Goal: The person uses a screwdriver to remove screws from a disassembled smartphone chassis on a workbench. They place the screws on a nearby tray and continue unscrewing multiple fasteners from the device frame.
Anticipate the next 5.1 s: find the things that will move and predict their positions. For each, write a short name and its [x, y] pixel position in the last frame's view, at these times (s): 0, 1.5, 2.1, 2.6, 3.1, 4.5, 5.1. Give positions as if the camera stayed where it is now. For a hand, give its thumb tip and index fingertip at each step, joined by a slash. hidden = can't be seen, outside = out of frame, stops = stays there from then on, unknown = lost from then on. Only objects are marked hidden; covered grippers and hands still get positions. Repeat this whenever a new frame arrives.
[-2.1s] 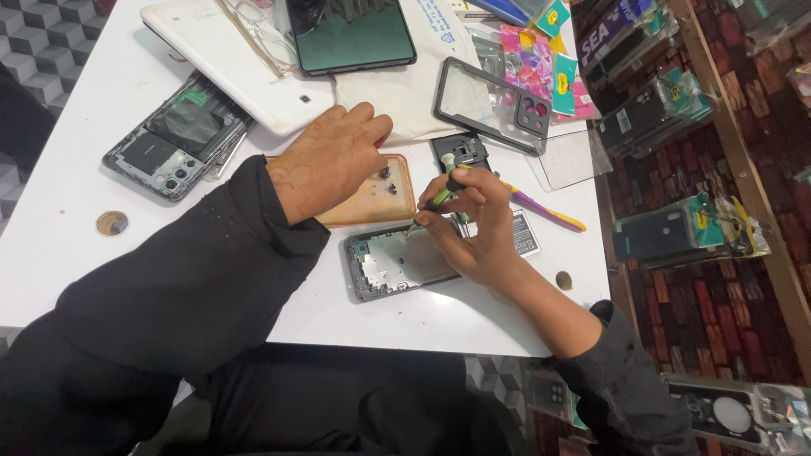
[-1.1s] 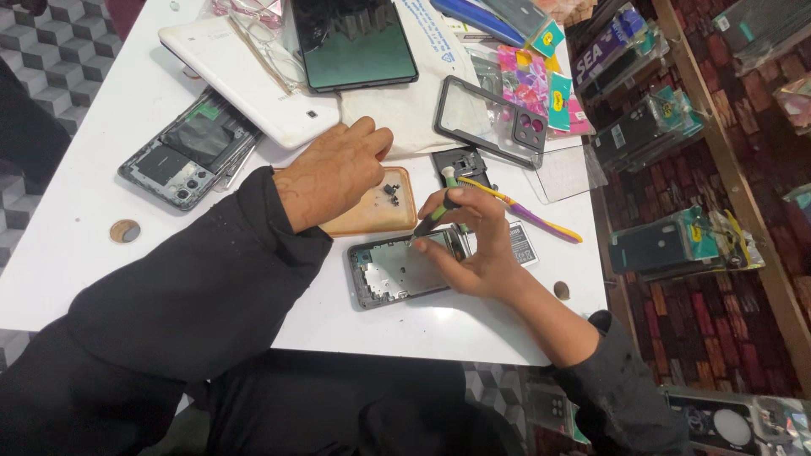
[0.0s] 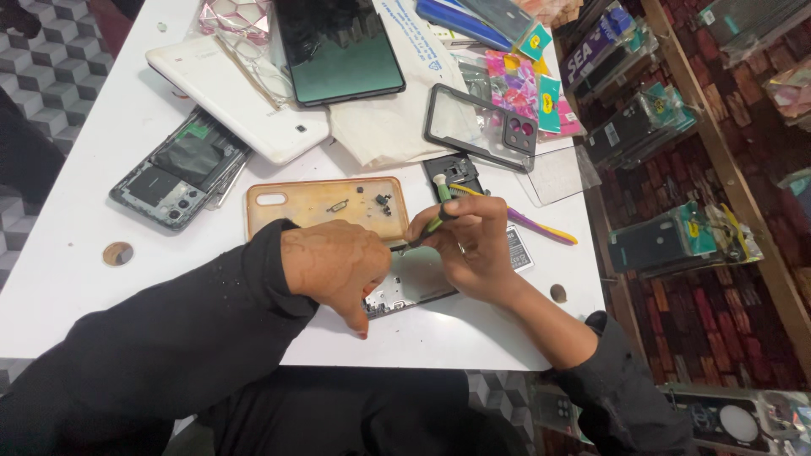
green and black precision screwdriver: [431, 225] [423, 228] [419, 234] [419, 238] [413, 247] [404, 256] [423, 238]
left hand: [359, 333]/[351, 293] [382, 301]/[366, 271] [381, 294]/[369, 262] [387, 298]/[397, 248] [388, 298]/[400, 254] [387, 297]/[401, 247] [387, 298]/[397, 245]
right hand: [435, 237]/[451, 210] [421, 243]/[443, 208] [420, 246]/[433, 209] [425, 246]/[433, 219] [426, 249]/[426, 233] [410, 265]/[424, 252] [422, 252]/[433, 236]

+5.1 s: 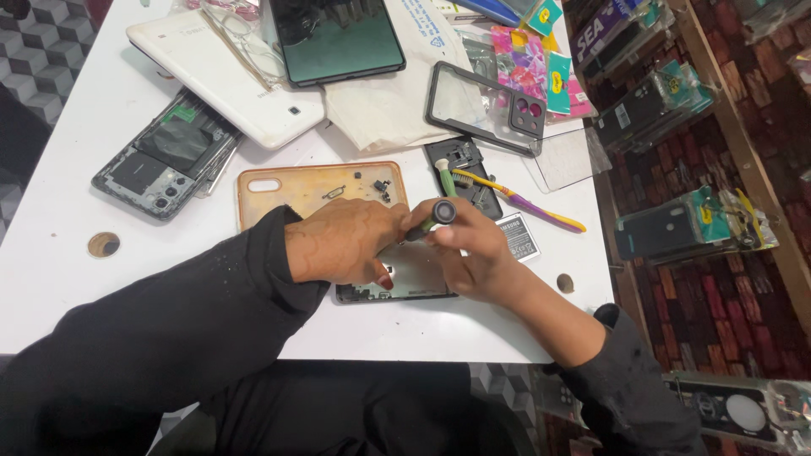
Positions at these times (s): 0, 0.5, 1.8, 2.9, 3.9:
green and black precision screwdriver: [424, 227] [426, 231] [425, 222] [424, 210] [418, 234]
left hand: [388, 286]/[398, 233] [387, 286]/[396, 232] [386, 244]/[402, 230] [355, 192]/[364, 178] [355, 270]/[347, 229]
right hand: [424, 241]/[435, 225] [431, 238]/[439, 223] [432, 231]/[433, 204] [421, 229]/[434, 189] [407, 254]/[441, 206]

